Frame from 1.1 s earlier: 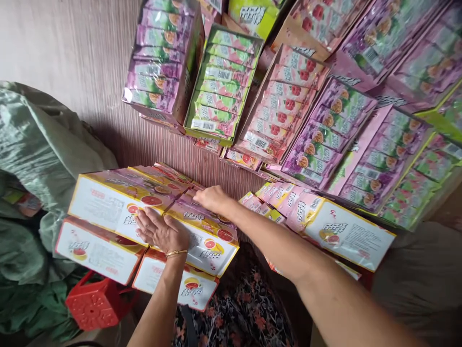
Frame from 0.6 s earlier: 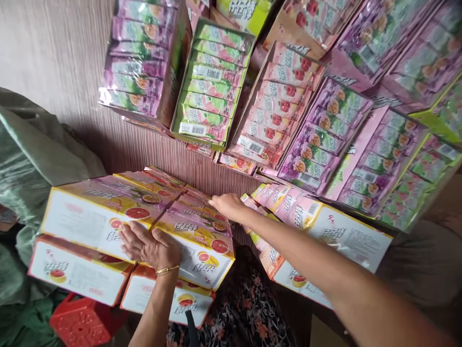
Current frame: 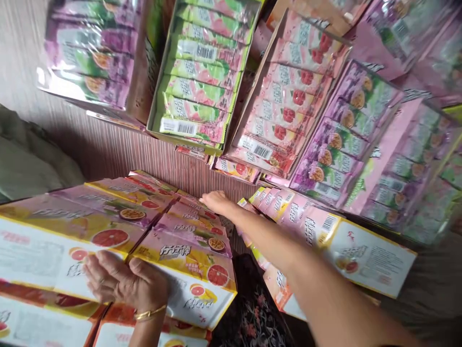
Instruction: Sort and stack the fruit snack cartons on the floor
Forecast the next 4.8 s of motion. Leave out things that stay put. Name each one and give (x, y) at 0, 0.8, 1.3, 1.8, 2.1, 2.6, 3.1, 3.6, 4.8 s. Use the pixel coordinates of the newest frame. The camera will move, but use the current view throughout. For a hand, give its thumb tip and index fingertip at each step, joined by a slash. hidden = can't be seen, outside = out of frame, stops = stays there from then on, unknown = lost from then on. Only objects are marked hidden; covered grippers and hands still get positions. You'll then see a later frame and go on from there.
small white utility knife: hidden (195, 202) (216, 198) (206, 206) (201, 198) (142, 321) outside outside (122, 299)
right hand: (201, 202)/(206, 205) (196, 202)/(198, 203) (213, 200)/(217, 201) (206, 208)/(208, 210) (204, 200)/(204, 202) (125, 333)/(150, 298) outside (35, 336)/(23, 315) (42, 337)/(15, 326)

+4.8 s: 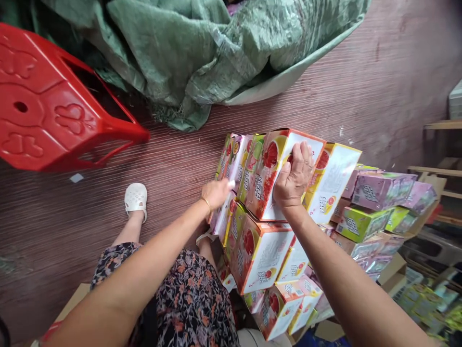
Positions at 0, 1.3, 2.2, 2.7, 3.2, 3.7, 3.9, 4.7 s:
small white utility knife: (230, 184) (225, 160) (199, 171) (179, 223) (248, 228) (222, 237) (238, 218) (214, 212)
left hand: (232, 181)/(227, 185) (224, 162)/(222, 166) (201, 172)/(198, 175) (186, 227)/(182, 231) (249, 234)/(241, 230) (226, 242)/(221, 240) (237, 227)/(233, 225) (216, 215)/(213, 215)
right hand: (287, 166)/(295, 143) (281, 169)/(287, 145) (280, 168)/(288, 146) (285, 237)/(286, 226) (277, 238)/(276, 229) (275, 237)/(275, 227) (275, 236)/(274, 226) (271, 242)/(269, 233)

